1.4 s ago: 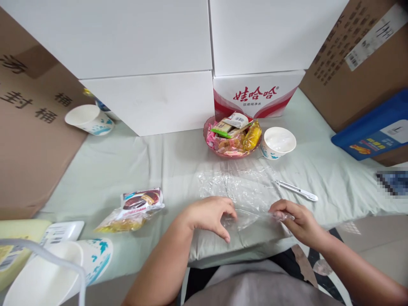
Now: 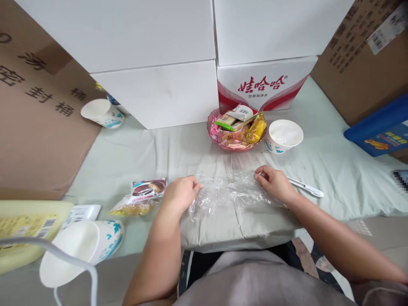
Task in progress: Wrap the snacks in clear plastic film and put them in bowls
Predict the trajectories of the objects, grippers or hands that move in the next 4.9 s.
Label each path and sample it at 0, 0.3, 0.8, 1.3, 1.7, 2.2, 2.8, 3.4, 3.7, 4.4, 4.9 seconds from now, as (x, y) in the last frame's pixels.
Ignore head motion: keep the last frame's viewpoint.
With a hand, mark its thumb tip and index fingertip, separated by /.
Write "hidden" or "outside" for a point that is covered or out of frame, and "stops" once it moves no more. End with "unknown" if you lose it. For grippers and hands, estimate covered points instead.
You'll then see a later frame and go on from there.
clear plastic film sheet: (229, 194) (228, 189) (235, 193) (232, 195) (239, 196) (234, 188) (237, 200) (238, 198) (240, 193) (237, 196) (235, 203)
left hand: (199, 184)/(195, 188) (220, 192)/(220, 191) (234, 209)/(237, 193) (207, 216)/(209, 202) (198, 211)/(206, 210) (198, 186)/(195, 180) (221, 192)/(216, 178) (243, 213)/(246, 191) (245, 214)/(246, 191) (243, 212)/(242, 196) (225, 220)/(237, 219)
right hand: (257, 175)/(256, 174) (255, 176)/(253, 175) (260, 190)/(255, 185) (258, 224)/(253, 203) (278, 214)/(272, 211) (267, 181)/(266, 179) (267, 208)/(266, 207) (259, 225)/(242, 201) (244, 191)/(243, 177) (236, 183)/(232, 181) (233, 191)/(231, 182)

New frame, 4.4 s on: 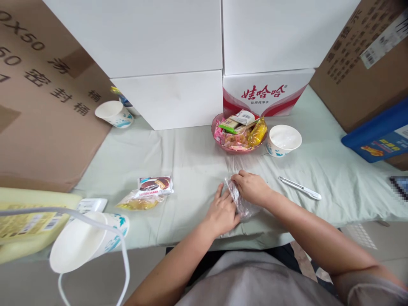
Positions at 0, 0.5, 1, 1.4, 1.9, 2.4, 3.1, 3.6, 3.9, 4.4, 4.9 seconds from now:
clear plastic film sheet: (238, 196) (236, 202) (233, 200) (235, 201) (232, 192) (234, 187) (288, 123) hidden hidden hidden hidden
clear plastic film sheet: (156, 185) (156, 185) (156, 185) (156, 185) (156, 185) (156, 185) (156, 185) (156, 185) (156, 185) (191, 177) (242, 189)
white and brown chocolate pie packet: (156, 184) (156, 184) (156, 184) (156, 184) (156, 184) (156, 184) (156, 184) (156, 184) (156, 184) (191, 177) (242, 190)
left hand: (243, 212)/(242, 197) (225, 217)/(237, 217) (229, 201)/(233, 194) (230, 193)/(234, 183) (225, 186)/(230, 180) (232, 194)/(232, 193) (219, 180)/(223, 180) (221, 180)/(224, 180) (217, 189)/(221, 183) (193, 184)/(191, 172) (231, 168)/(232, 168)
right hand: (236, 183)/(233, 181) (233, 191)/(232, 182) (236, 215)/(232, 200) (245, 219)/(236, 215) (236, 186)/(233, 185) (239, 179)/(236, 177) (283, 134)/(278, 132) (268, 131)/(276, 138) (284, 159)/(286, 155) (292, 196)/(291, 183) (296, 194)/(292, 185)

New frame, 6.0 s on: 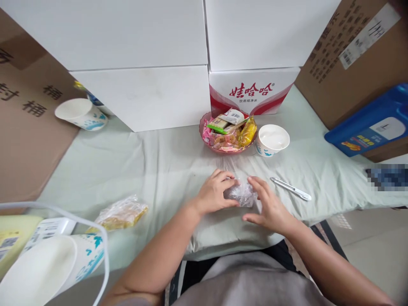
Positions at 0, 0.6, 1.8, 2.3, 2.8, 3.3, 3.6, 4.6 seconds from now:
clear plastic film sheet: (242, 193) (237, 173) (233, 180) (246, 192) (246, 198) (234, 195) (239, 198) (225, 201)
white and brown chocolate pie packet: (242, 194) (234, 177) (235, 181) (277, 141) (226, 120) stops
left hand: (239, 200)/(239, 185) (198, 168)/(196, 163) (228, 188)/(230, 190) (224, 191)/(224, 194) (227, 195)/(231, 177) (212, 180)/(210, 174) (221, 242)/(224, 228) (191, 186)/(190, 185)
right hand: (246, 209)/(249, 180) (281, 176)/(280, 174) (240, 190)/(237, 173) (269, 153)/(280, 136) (225, 157)/(223, 145) (257, 248)/(246, 220) (275, 236)/(264, 230) (256, 184)/(256, 183)

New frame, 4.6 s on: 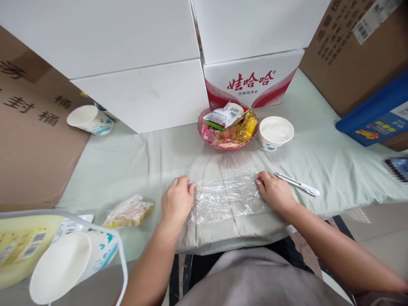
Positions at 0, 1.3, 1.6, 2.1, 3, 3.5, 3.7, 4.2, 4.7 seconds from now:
clear plastic film sheet: (226, 198) (225, 195) (223, 191) (227, 185) (231, 186) (248, 199) (241, 174) (240, 171) (238, 172)
left hand: (192, 184)/(191, 182) (194, 228)/(198, 225) (188, 215)/(195, 215) (192, 185)/(189, 178) (228, 199)/(226, 184) (240, 197)/(244, 192) (234, 195)/(241, 193) (231, 194)/(242, 190) (234, 193)/(240, 187)
right hand: (259, 180)/(259, 178) (263, 206)/(255, 197) (266, 200)/(261, 201) (260, 175)/(259, 176) (265, 188)/(266, 189) (266, 235)/(253, 219) (258, 193)/(247, 177) (242, 163)/(239, 156) (238, 170)/(233, 162)

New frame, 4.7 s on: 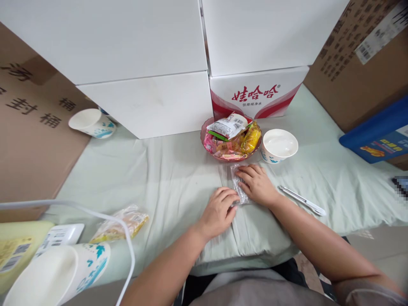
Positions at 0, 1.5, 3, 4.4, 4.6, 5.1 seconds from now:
clear plastic film sheet: (240, 184) (230, 198) (230, 199) hidden hidden hidden
clear plastic film sheet: (121, 224) (121, 224) (121, 224) (121, 224) (121, 224) (156, 207)
yellow snack packet: (121, 228) (121, 228) (121, 228) (121, 228) (121, 228) (156, 208)
left hand: (235, 207)/(242, 201) (228, 194)/(229, 188) (224, 189)/(223, 189) (233, 204)/(237, 200) (206, 202)/(206, 189) (159, 210)/(158, 197)
right hand: (239, 182)/(235, 174) (238, 198)/(234, 195) (235, 192)/(233, 188) (282, 193)/(285, 184) (283, 200)/(285, 186) (283, 199)/(284, 187)

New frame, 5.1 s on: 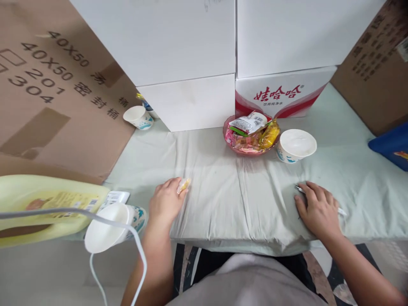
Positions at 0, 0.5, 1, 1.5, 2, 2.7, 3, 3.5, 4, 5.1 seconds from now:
clear plastic film sheet: (183, 185) (253, 178) (250, 180) (254, 184) (241, 182) (258, 186) (255, 185) (256, 195) (248, 201) (237, 195)
yellow snack packet: (183, 186) (253, 180) (250, 183) (253, 185) (243, 183) (258, 185) (254, 184) (258, 188) (254, 184) (243, 139)
white utility knife: (320, 200) (319, 200) (279, 184) (300, 184) (303, 187) stops
left hand: (185, 189)/(184, 179) (264, 193)/(255, 171) (243, 172)/(244, 166) (253, 183)/(254, 173) (231, 162)/(229, 163) (242, 188)/(240, 181) (245, 186)/(241, 185) (251, 195)/(257, 179) (250, 179)/(243, 190) (237, 147)/(233, 136)
right hand: (297, 195)/(300, 185) (300, 196)/(299, 186) (270, 187)/(260, 179) (285, 182)/(280, 177) (271, 183)/(267, 180) (294, 182)/(289, 179) (269, 189)/(271, 168) (262, 212)/(262, 210) (262, 193)/(259, 178) (260, 195)/(260, 196)

